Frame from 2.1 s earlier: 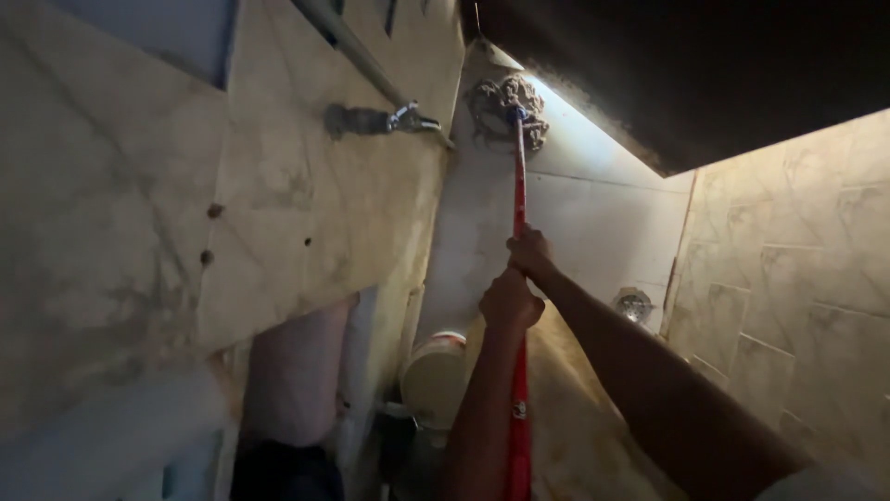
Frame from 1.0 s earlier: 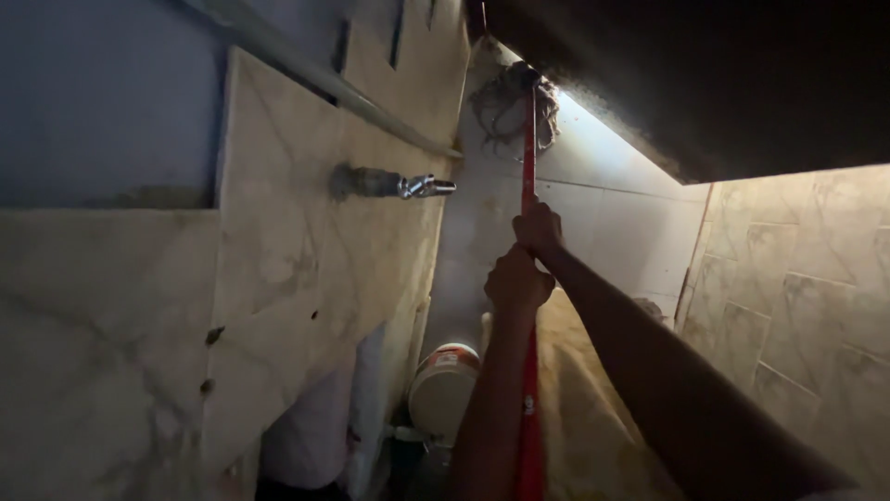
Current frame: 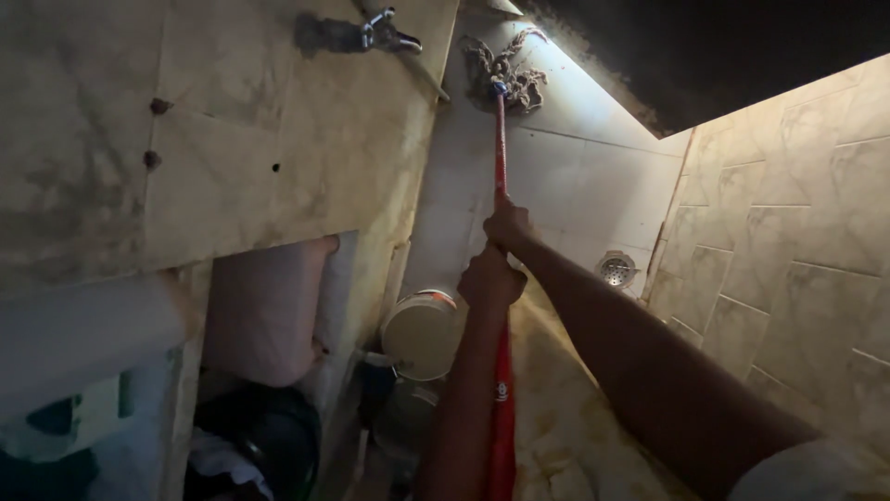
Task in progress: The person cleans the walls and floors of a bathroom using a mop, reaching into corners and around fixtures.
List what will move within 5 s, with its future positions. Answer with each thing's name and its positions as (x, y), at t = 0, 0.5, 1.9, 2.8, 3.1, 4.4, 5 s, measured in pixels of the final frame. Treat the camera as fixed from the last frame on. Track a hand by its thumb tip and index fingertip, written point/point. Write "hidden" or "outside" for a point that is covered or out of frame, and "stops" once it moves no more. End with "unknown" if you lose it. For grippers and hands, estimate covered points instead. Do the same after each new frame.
red-handled string mop: (501, 181) (502, 152) (531, 147) (629, 208) (604, 206) (614, 218) (629, 250)
left hand: (517, 274)/(501, 247) (519, 233)/(503, 213) (542, 236)/(529, 210) (625, 281)/(614, 262) (598, 293)/(584, 270) (619, 316)/(605, 283) (610, 349)/(601, 308)
right hand: (493, 221)/(505, 191) (493, 190)/(503, 173) (516, 190)/(532, 165) (598, 232)/(606, 237) (575, 237)/(585, 234) (582, 253)/(590, 237) (595, 274)/(607, 262)

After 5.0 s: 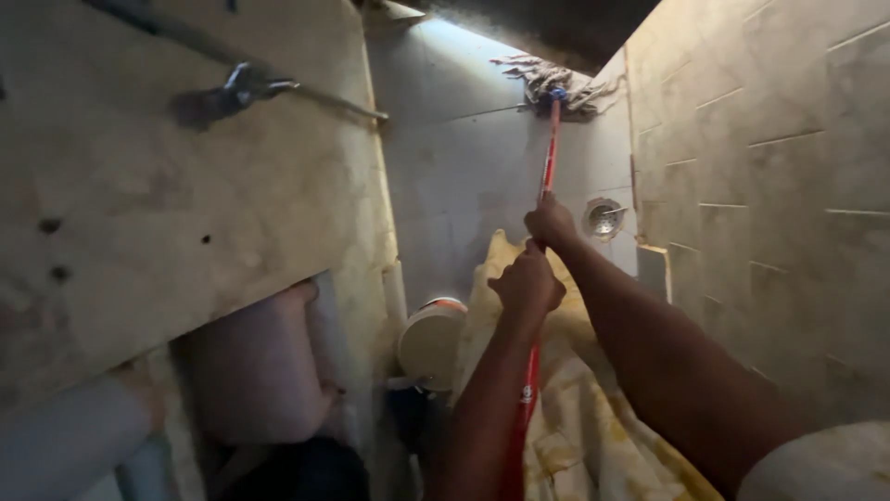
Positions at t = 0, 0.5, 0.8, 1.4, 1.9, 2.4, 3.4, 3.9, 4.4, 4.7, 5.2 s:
red-handled string mop: (548, 181) (402, 233) (436, 223) (598, 222) (515, 219) (483, 223) (573, 215) (402, 251) (469, 245) (568, 245) (585, 247)
left hand: (550, 282)/(532, 246) (423, 341)/(405, 305) (452, 329)/(436, 295) (591, 317)/(576, 270) (523, 322)/(507, 279) (499, 316)/(482, 274) (572, 316)/(557, 272) (428, 360)/(405, 320) (483, 348)/(462, 309) (566, 343)/(547, 297) (580, 342)/(568, 297)
right hand: (535, 215)/(544, 200) (405, 270)/(415, 233) (438, 262)/(433, 250) (579, 251)/(595, 228) (498, 247)/(512, 231) (470, 249)/(478, 237) (557, 245)/(566, 240) (412, 278)/(418, 254) (469, 264)/(480, 251) (551, 266)/(559, 263) (561, 266)/(570, 264)

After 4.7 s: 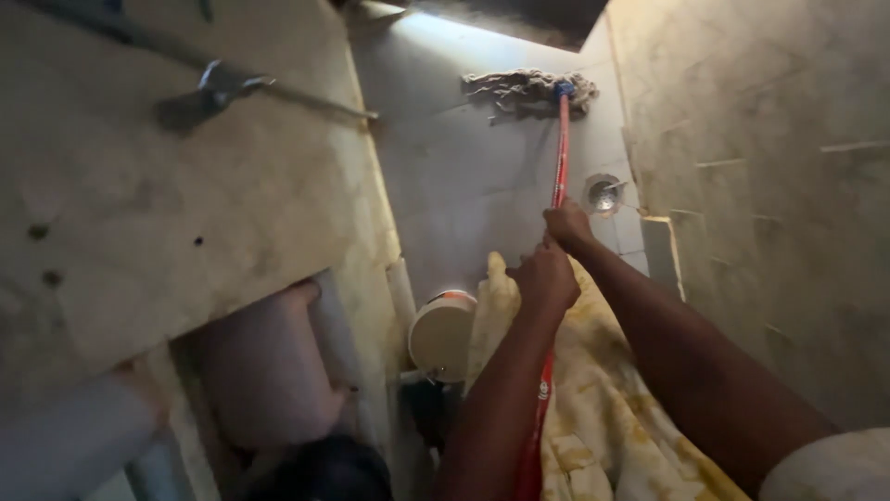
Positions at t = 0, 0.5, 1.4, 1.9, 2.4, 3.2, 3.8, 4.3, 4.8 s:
red-handled string mop: (560, 185) (578, 185) (453, 193) (581, 184) (555, 185) (400, 239) (599, 184) (552, 190) (418, 239)
left hand: (565, 280)/(542, 236) (578, 275)/(563, 234) (477, 294)/(455, 254) (584, 273)/(562, 230) (562, 280)/(539, 235) (439, 337)/(417, 306) (604, 272)/(581, 235) (563, 289)/(539, 245) (454, 343)/(429, 303)
right hand: (546, 213)/(555, 211) (557, 213)/(567, 210) (448, 230)/(457, 200) (564, 209)/(570, 202) (538, 213)/(547, 204) (412, 272)/(412, 243) (580, 209)/(585, 201) (541, 221)/(542, 208) (427, 274)/(428, 243)

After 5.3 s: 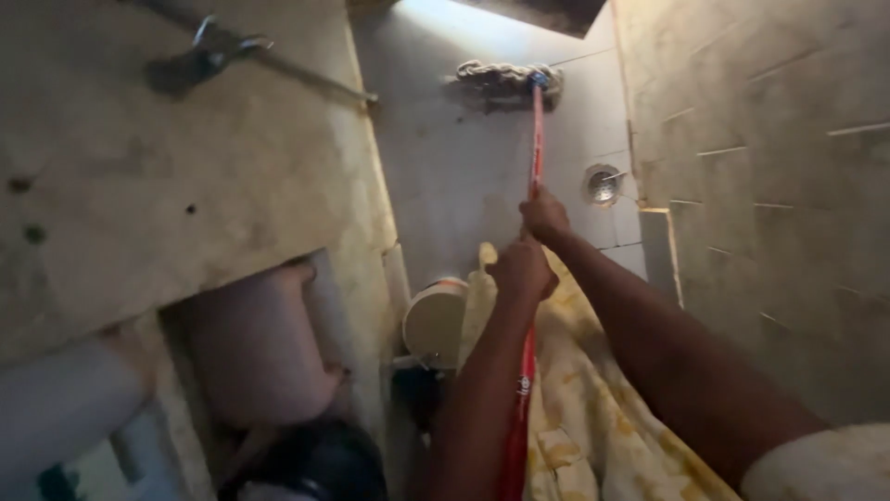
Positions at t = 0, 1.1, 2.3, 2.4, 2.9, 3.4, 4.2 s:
red-handled string mop: (537, 173) (417, 231) (548, 191) (510, 190) (396, 216) (540, 149) (496, 116)
left hand: (542, 274)/(522, 233) (448, 335)/(425, 290) (559, 293)/(538, 249) (530, 298)/(505, 256) (445, 315)/(412, 279) (564, 242)/(533, 205) (502, 214)/(485, 174)
right hand: (525, 205)/(535, 194) (421, 266)/(429, 233) (542, 223)/(549, 208) (511, 225)/(520, 206) (418, 248)/(416, 208) (537, 184)/(545, 166) (494, 161)/(505, 135)

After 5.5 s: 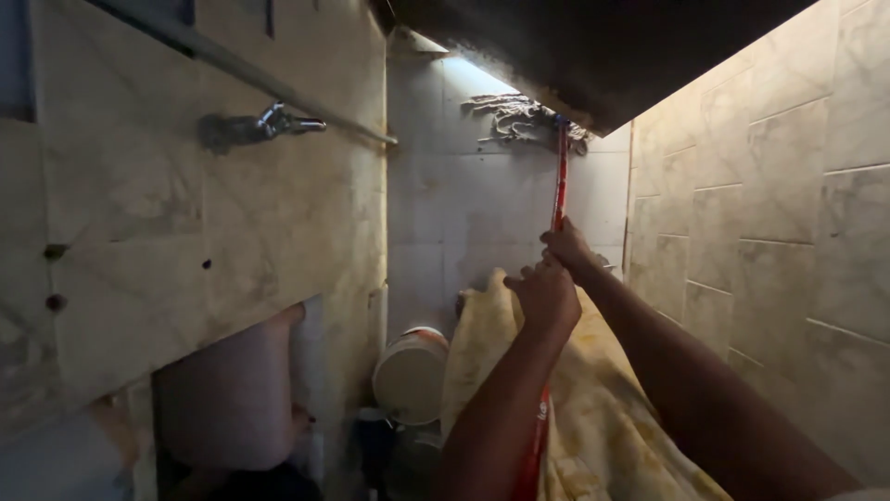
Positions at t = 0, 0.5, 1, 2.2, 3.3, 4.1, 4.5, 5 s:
red-handled string mop: (559, 207) (559, 206) (556, 200) (430, 191) (589, 194) (546, 199) (595, 213) (631, 182)
brown door with metal handle: (605, 49) (602, 35) (608, 18) outside outside outside outside outside
left hand: (563, 279)/(545, 252) (563, 276)/(540, 237) (561, 269)/(537, 232) (464, 267)/(456, 263) (603, 257)/(570, 230) (554, 279)/(543, 263) (597, 277)/(584, 241) (653, 243)/(633, 162)
right hand: (544, 232)/(552, 225) (632, 22)/outside (628, 1)/outside (424, 229)/(426, 221) (568, 223)/(573, 216) (528, 226)/(531, 223) (587, 206)/(594, 212) outside

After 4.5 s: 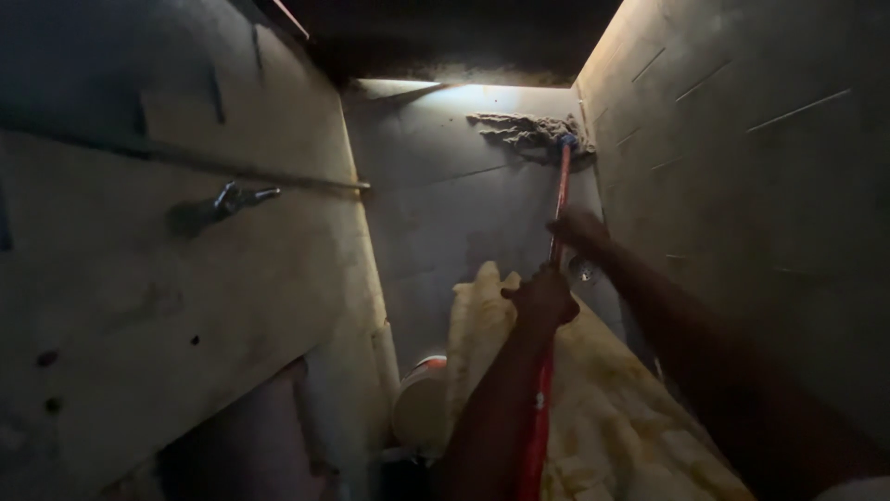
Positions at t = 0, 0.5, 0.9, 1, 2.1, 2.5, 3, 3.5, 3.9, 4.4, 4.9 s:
red-handled string mop: (559, 237) (580, 209) (704, 254) (704, 254) (704, 254) (704, 254) (704, 254) (704, 254) (574, 323) (590, 281) (542, 219)
brown door with metal handle: (445, 35) outside outside outside outside outside (236, 29) (121, 213) (144, 220) (172, 198) (172, 198)
left hand: (568, 308)/(550, 271) (612, 268)/(574, 192) (768, 15)/outside outside (751, 2)/outside (831, 164)/outside (582, 208)/(541, 168) (450, 229)/(411, 211) (437, 235)/(388, 219) (560, 294)/(545, 264) (499, 261)/(469, 241)
right hand: (551, 229)/(560, 233) (616, 5)/(626, 5) unknown

